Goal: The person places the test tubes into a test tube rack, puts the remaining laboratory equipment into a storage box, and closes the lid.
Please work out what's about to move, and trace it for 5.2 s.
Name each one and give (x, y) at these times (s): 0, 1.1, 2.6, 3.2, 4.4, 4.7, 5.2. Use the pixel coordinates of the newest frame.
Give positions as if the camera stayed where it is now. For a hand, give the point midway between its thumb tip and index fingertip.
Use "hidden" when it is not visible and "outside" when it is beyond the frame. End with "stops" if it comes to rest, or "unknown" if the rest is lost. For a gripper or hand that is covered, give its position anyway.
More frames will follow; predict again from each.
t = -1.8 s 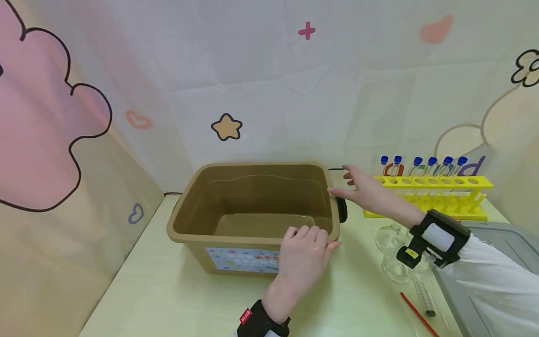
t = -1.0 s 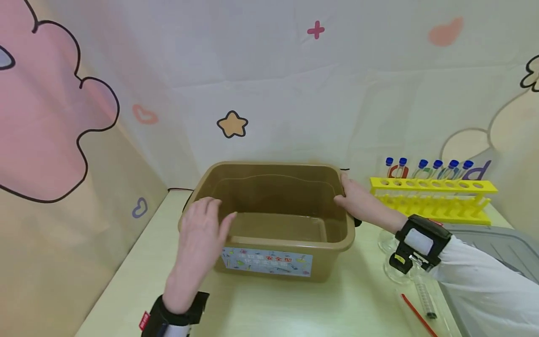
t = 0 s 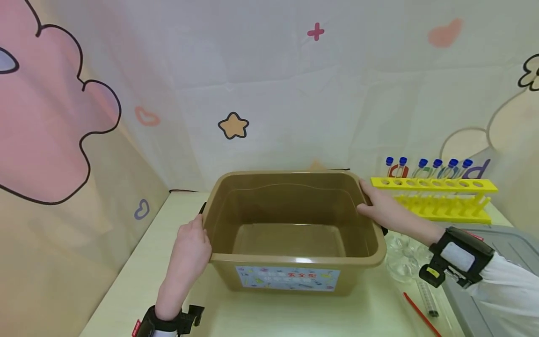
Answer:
brown plastic storage box: (291, 230) (300, 240) (303, 245) stops
left hand: (211, 219) (226, 216) (231, 215) stops
right hand: (352, 190) (368, 197) (374, 199) (402, 198) (414, 226) (414, 226) (420, 218)

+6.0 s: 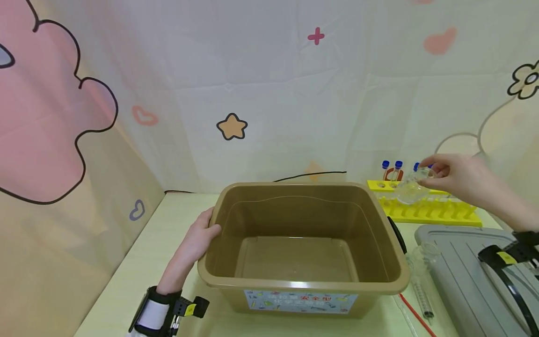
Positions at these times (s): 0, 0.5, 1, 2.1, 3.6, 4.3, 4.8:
small clear glass bottle: (414, 186) (358, 183) (304, 197) (266, 226) (266, 235) stops
right hand: (412, 176) (360, 172) (304, 184) (267, 219) (268, 227) (269, 218) (285, 189)

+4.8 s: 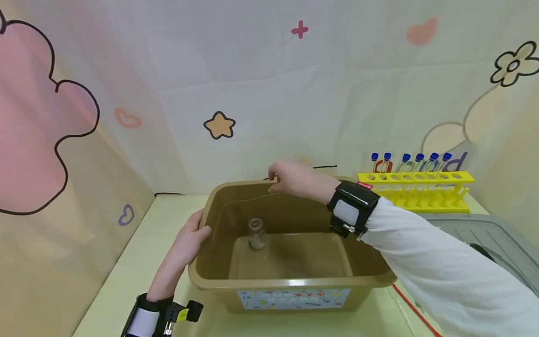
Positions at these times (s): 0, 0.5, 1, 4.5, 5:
small clear glass bottle: (414, 247) (414, 247) (414, 247) hidden (411, 205)
right hand: (274, 187) (315, 168) (362, 167) unknown

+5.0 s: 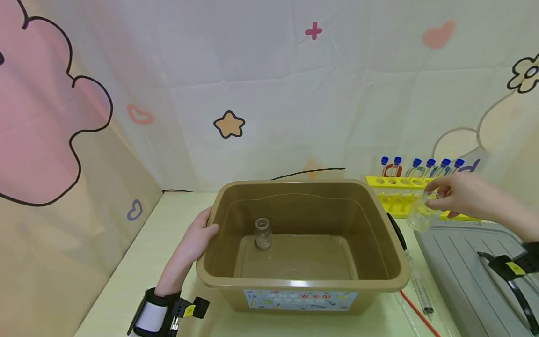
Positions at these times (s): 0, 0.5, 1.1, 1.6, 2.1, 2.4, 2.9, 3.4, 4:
small clear glass bottle: (424, 211) (398, 184) (336, 193) (310, 200) (295, 215) (290, 223) (284, 231) stops
right hand: (418, 198) (396, 171) (334, 181) (309, 190) (295, 204) (290, 213) (287, 219) (286, 224) (286, 225)

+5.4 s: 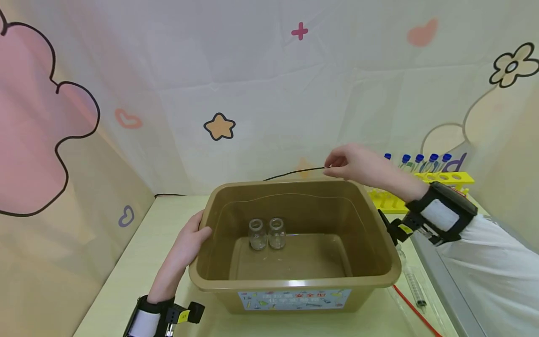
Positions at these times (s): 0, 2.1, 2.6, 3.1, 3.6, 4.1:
clear glass funnel: hidden hidden hidden (398, 197) (379, 180) (326, 191)

